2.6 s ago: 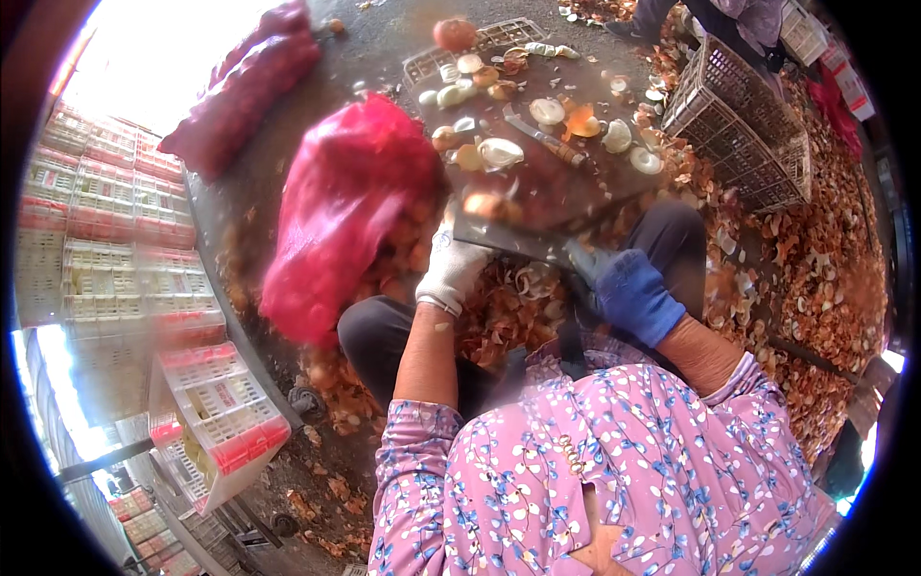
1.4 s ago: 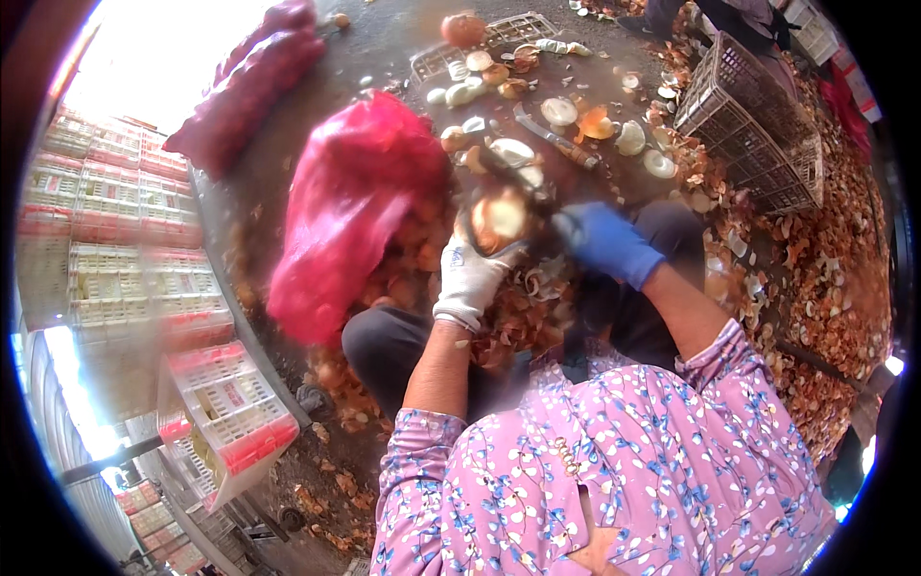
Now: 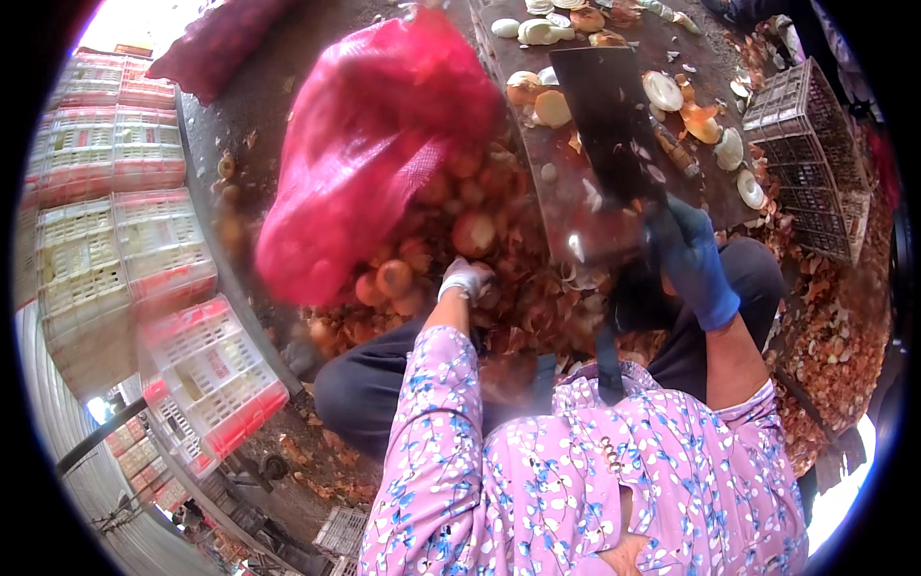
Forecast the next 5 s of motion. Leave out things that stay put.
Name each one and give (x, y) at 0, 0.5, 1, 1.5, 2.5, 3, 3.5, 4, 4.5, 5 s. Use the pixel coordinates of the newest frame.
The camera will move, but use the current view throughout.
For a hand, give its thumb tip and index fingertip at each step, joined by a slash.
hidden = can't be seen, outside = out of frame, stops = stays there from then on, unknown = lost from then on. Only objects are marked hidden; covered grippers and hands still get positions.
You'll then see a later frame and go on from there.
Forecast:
dark cleaver: (612, 130) (604, 134) (559, 211) (564, 197) (617, 175) (624, 169) (570, 198) (590, 182) (599, 229) (625, 215)
smooth golden onion: (482, 288) (531, 212) (552, 199) (560, 198) (582, 201) (593, 211) (586, 215) (586, 214) (573, 206) (586, 172)
left hand: (491, 266)/(478, 265) (505, 202)/(511, 194) (541, 209)/(531, 186) (562, 210)/(541, 178) (565, 223)/(543, 163) (605, 237)/(564, 179) (592, 236)/(566, 190) (599, 239)/(560, 175) (575, 229)/(555, 187) (590, 166)/(554, 148)
right hand: (649, 212)/(631, 213) (639, 219)/(628, 220) (620, 269)/(623, 237) (622, 257)/(628, 246) (653, 257)/(650, 247) (658, 260)/(650, 245) (623, 257)/(622, 233) (615, 223)/(618, 225) (650, 278)/(661, 265) (657, 202)/(654, 194)

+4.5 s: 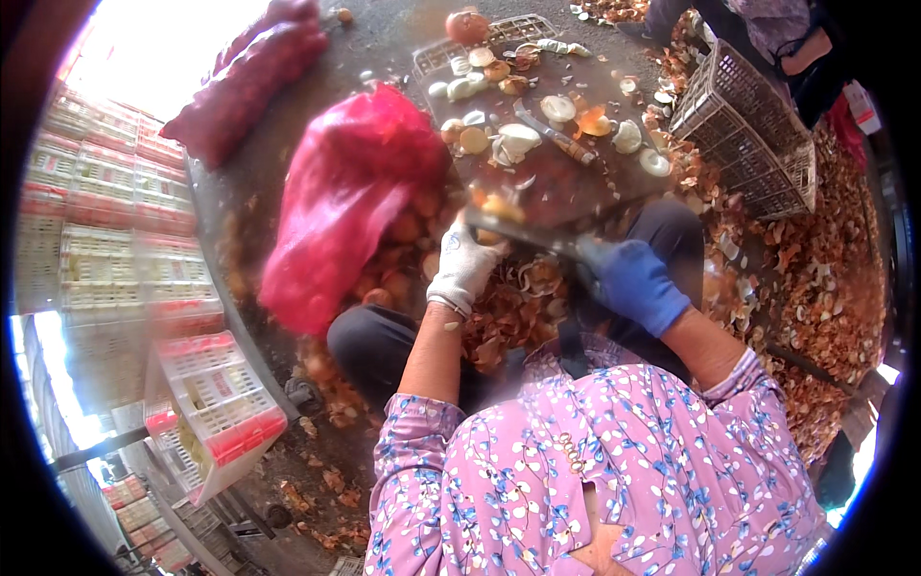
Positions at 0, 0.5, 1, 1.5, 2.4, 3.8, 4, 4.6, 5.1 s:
dark cleaver: (521, 233) (539, 216) (536, 147) (541, 149) (533, 125) (506, 176) (483, 230) (495, 236) (498, 198)
smooth golden onion: (497, 219) (500, 187) (571, 156) stops
large onion with loose papery skin: hidden hidden hidden hidden (469, 123) (509, 132) stops
left hand: (509, 242)/(488, 212) (501, 183)/(480, 179) (451, 273)/(426, 258) (459, 284)/(419, 270) (466, 135)/(444, 126) (500, 235)/(475, 205) (492, 246)/(477, 226) (486, 240)/(479, 228) (504, 253)/(480, 207)
right hand: (576, 266)/(586, 253) (562, 196)/(562, 193) (563, 194)/(560, 210) (568, 188)/(565, 215) (562, 182)/(548, 197) (548, 226)/(544, 216) (540, 263)/(544, 247) (555, 271)/(563, 261) (540, 238)/(553, 241)

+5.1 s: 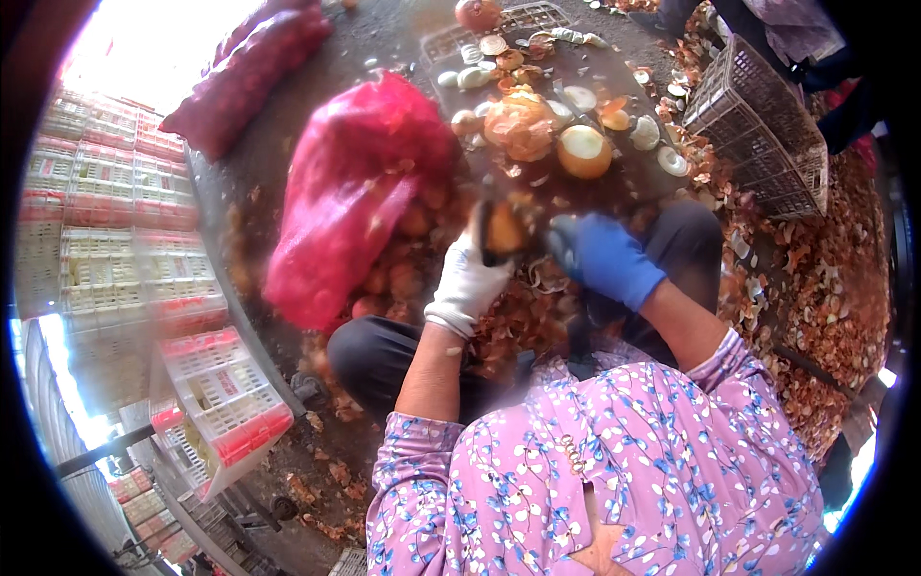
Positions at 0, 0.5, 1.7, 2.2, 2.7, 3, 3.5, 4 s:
dark cleaver: (507, 194) (514, 197) (501, 175) (537, 241) (571, 141) (622, 97) (606, 98) (610, 101)
small yellow onion: (501, 228) (507, 226) (521, 224) (505, 221) (507, 221) (511, 219) (505, 218) (494, 220)
left hand: (513, 250)/(488, 203) (526, 243)/(482, 207) (534, 240)/(501, 208) (514, 236)/(502, 212) (528, 236)/(486, 200) (528, 232)/(489, 198) (516, 224)/(495, 198) (505, 220)/(489, 202)
right hand: (550, 236)/(563, 239) (568, 253)/(569, 246) (544, 213)/(552, 222) (598, 267)/(608, 258) (612, 203)/(604, 194) (635, 139)/(636, 113) (604, 157)/(588, 121) (623, 165)/(614, 160)

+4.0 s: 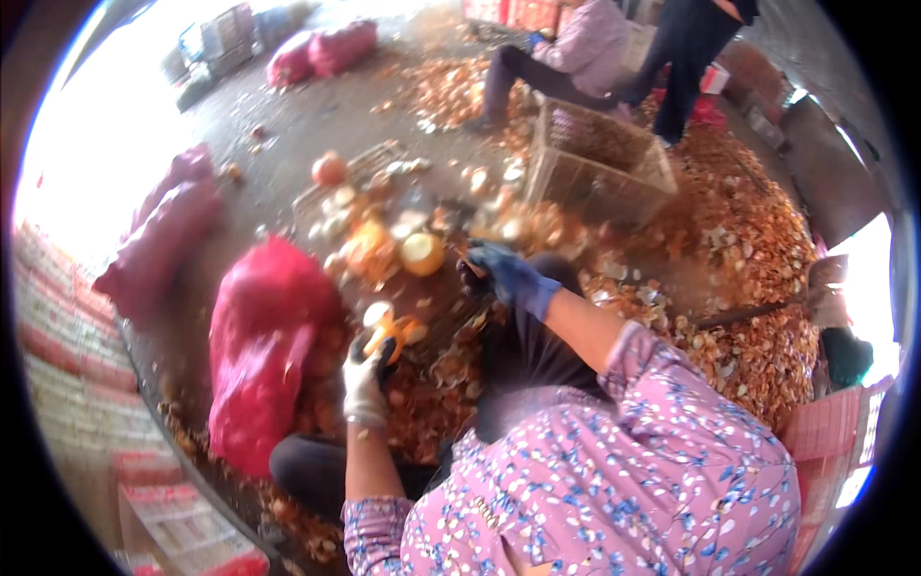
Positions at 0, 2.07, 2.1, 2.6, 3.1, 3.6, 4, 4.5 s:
small wooden-handled knife: (472, 259) (427, 345) (430, 346) (418, 332) (433, 346) (425, 349) (418, 352) (407, 356)
small yellow onion: (383, 340) (385, 330) (385, 330) (385, 329) (389, 331) (412, 359) (387, 362) (379, 358)
left hand: (390, 337)/(376, 326) (404, 340)/(387, 327) (404, 340)/(388, 327) (404, 335)/(392, 326) (400, 339)/(388, 324) (407, 358)/(394, 335) (378, 366)/(378, 333) (368, 359)/(366, 336)
right hand: (469, 256)/(462, 255) (450, 362)/(438, 344) (453, 364)/(439, 347) (441, 345)/(429, 328) (440, 347)/(442, 332) (418, 314)/(416, 302) (448, 293)/(448, 277) (438, 366)/(416, 344)

